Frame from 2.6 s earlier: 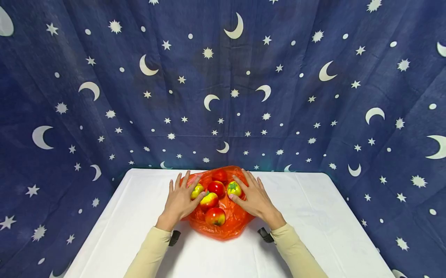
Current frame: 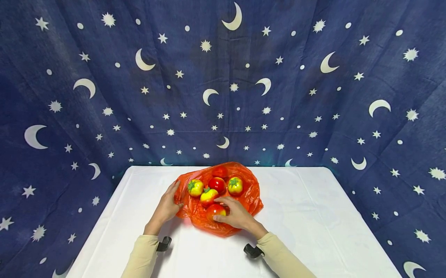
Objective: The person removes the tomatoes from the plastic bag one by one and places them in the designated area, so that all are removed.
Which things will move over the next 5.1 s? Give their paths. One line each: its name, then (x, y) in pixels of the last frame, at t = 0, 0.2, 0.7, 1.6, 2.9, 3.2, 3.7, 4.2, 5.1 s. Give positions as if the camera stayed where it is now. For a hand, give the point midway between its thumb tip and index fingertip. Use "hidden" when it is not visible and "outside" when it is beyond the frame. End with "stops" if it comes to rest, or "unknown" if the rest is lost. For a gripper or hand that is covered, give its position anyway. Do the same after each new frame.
red and yellow tomato: (216, 212) (216, 212) (216, 211) (227, 194) (265, 181) (269, 181) stops
right hand: (214, 211) (214, 211) (213, 210) (227, 194) (267, 179) (271, 178) (275, 176) stops

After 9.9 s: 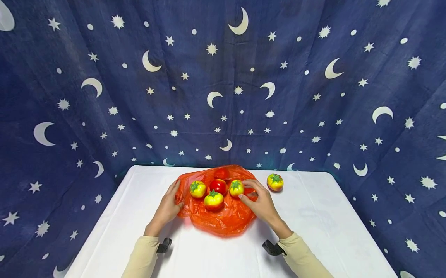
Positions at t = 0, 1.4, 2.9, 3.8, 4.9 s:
yellow and red tomato with green stem: (214, 201) (215, 203) (216, 206) (219, 202) (235, 195)
right hand: (242, 190) (219, 196) (215, 207) (217, 202) (234, 195)

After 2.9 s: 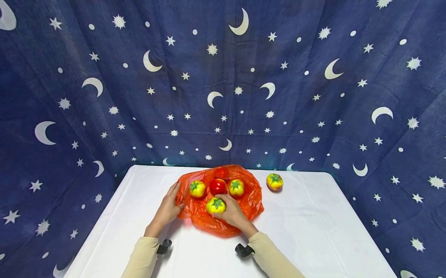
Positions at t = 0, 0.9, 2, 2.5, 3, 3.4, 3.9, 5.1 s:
yellow and red tomato with green stem: (216, 206) (219, 201) (235, 195) (249, 189) (264, 187) (272, 186) (282, 182) (294, 181)
right hand: (215, 206) (217, 201) (234, 195) (250, 189) (265, 187) (273, 185) (283, 181) (296, 180)

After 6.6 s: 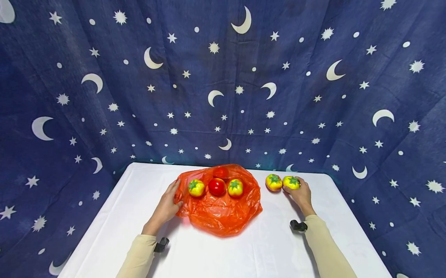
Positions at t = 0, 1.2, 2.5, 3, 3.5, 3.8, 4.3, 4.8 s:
right hand: (294, 183) (293, 175) (259, 176) (245, 186) (228, 192) (219, 193) (207, 190) (200, 188)

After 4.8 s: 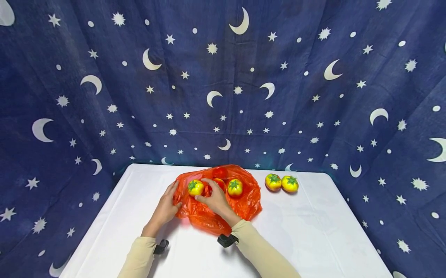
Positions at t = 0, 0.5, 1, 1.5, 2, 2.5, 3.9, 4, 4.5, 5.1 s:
yellow tomato with green stem: (196, 188) (196, 188) (196, 187) (195, 190) (195, 191) (199, 189) (212, 184) (214, 184) (225, 186) (239, 190)
right hand: (199, 188) (194, 186) (194, 186) (193, 190) (193, 192) (196, 188) (211, 184) (213, 185) (224, 186) (239, 190)

